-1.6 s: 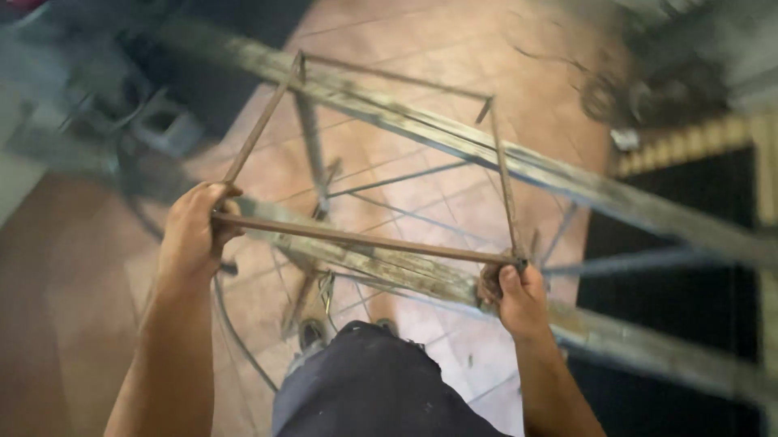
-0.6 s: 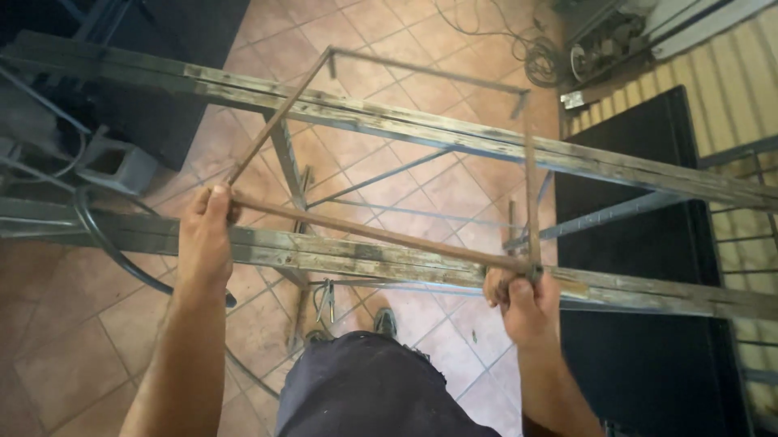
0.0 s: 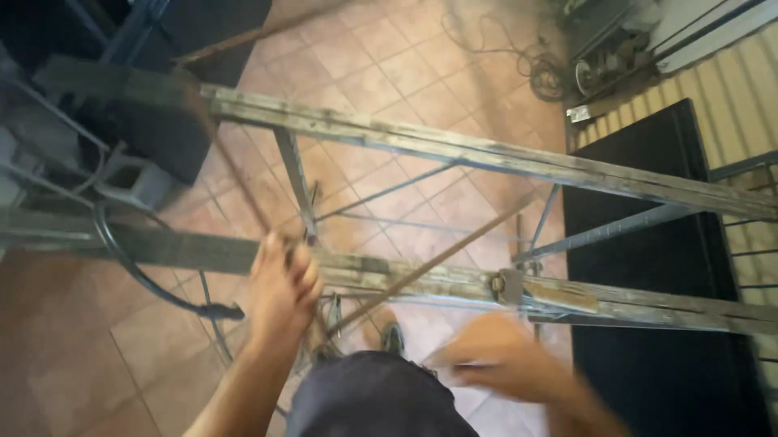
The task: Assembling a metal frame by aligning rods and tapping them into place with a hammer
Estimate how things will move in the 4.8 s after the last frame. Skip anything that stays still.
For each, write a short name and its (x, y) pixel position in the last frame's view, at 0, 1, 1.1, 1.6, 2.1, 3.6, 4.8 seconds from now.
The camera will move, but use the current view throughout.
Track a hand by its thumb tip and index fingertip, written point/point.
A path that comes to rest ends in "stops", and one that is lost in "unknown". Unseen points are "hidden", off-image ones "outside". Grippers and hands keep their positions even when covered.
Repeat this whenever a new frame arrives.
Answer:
rusty rectangular metal frame: (359, 152) (339, 261) (333, 261) (311, 261) (308, 261) (398, 174) (416, 147)
left hand: (277, 227)/(294, 241) (283, 387)/(250, 367) (271, 389)/(242, 368) (245, 381)/(223, 364) (243, 378)/(221, 362) (254, 181)/(270, 161) (259, 150)/(283, 170)
right hand: (461, 340)/(467, 338) (354, 118)/(357, 124) (343, 121)/(345, 125) (329, 129)/(331, 136) (329, 134)/(328, 138) (581, 251)/(527, 228) (570, 222)/(544, 233)

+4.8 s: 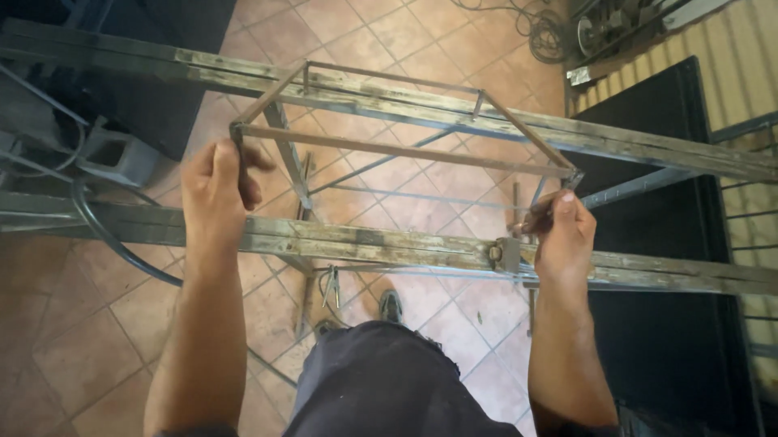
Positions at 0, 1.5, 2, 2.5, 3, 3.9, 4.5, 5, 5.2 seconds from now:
rusty rectangular metal frame: (401, 121) (374, 162) (370, 168) (392, 165) (420, 135) (436, 171) (438, 192) (378, 159) (363, 163)
left hand: (230, 133)/(258, 154) (246, 208)/(254, 206) (332, 264)/(332, 258) (400, 261)/(401, 249) (446, 180)/(446, 165) (421, 251)/(418, 247) (425, 255)/(425, 254) (366, 266)/(364, 251) (243, 273)/(231, 252)
right hand: (567, 195)/(540, 207) (481, 242)/(484, 234) (482, 291)/(478, 285) (482, 322)/(477, 308) (503, 300)/(494, 284) (566, 355)/(575, 345) (521, 328)/(522, 319) (421, 259)/(418, 243) (412, 267)/(413, 253)

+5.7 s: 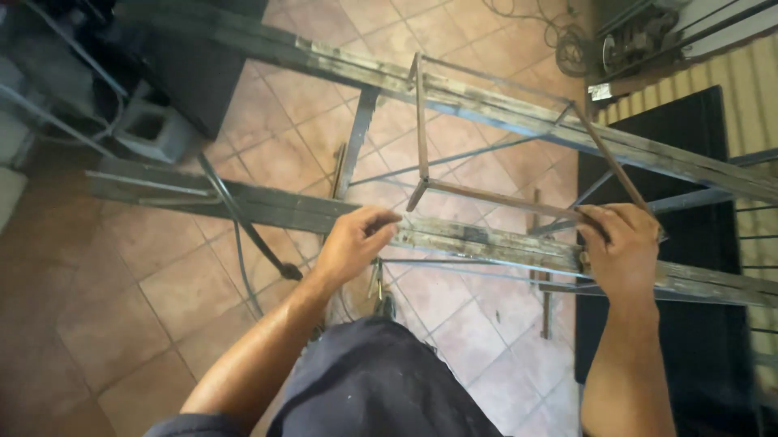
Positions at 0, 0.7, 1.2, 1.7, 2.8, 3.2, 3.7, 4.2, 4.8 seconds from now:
rusty rectangular metal frame: (517, 148) (530, 115) (499, 164) (584, 130) (479, 153) (498, 136) (490, 131) (456, 125) (464, 116)
left hand: (395, 227)/(401, 219) (391, 228)/(398, 224) (454, 257)/(461, 240) (538, 197)/(536, 189) (471, 193)/(475, 195) (481, 166)/(485, 163) (413, 166)/(424, 157) (388, 157)/(405, 166) (387, 145)/(404, 161)
right hand: (582, 220)/(584, 206) (620, 178)/(628, 160) (517, 264)/(524, 251) (553, 308)/(556, 297) (532, 209)/(516, 211) (533, 190)/(522, 193) (521, 179)/(512, 184) (492, 175)/(479, 181) (496, 161)/(484, 173)

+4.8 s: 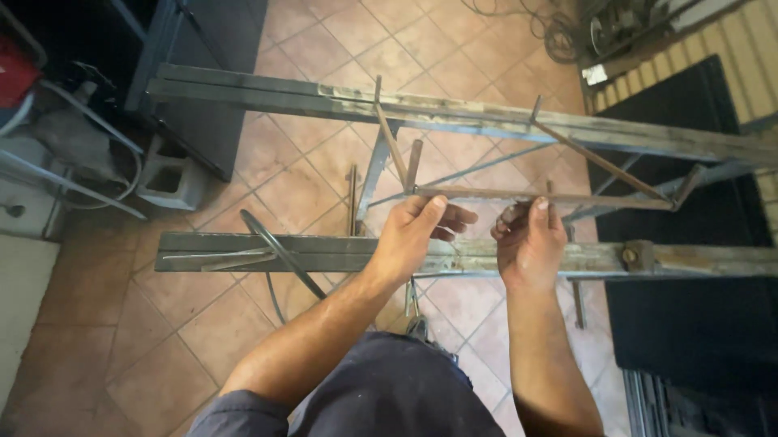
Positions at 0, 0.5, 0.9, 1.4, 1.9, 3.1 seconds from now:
rusty rectangular metal frame: (511, 158) (503, 167) (514, 173) (528, 164) (495, 182) (479, 183)
left hand: (443, 196)/(459, 208) (461, 225)/(468, 211) (495, 222)/(499, 210) (511, 204)/(510, 192) (468, 248)/(475, 249) (453, 256)/(455, 263)
right hand: (543, 193)/(532, 205) (515, 220)/(507, 229) (564, 224)/(561, 229) (583, 230)/(575, 240) (543, 272)/(543, 259) (518, 267)/(519, 259)

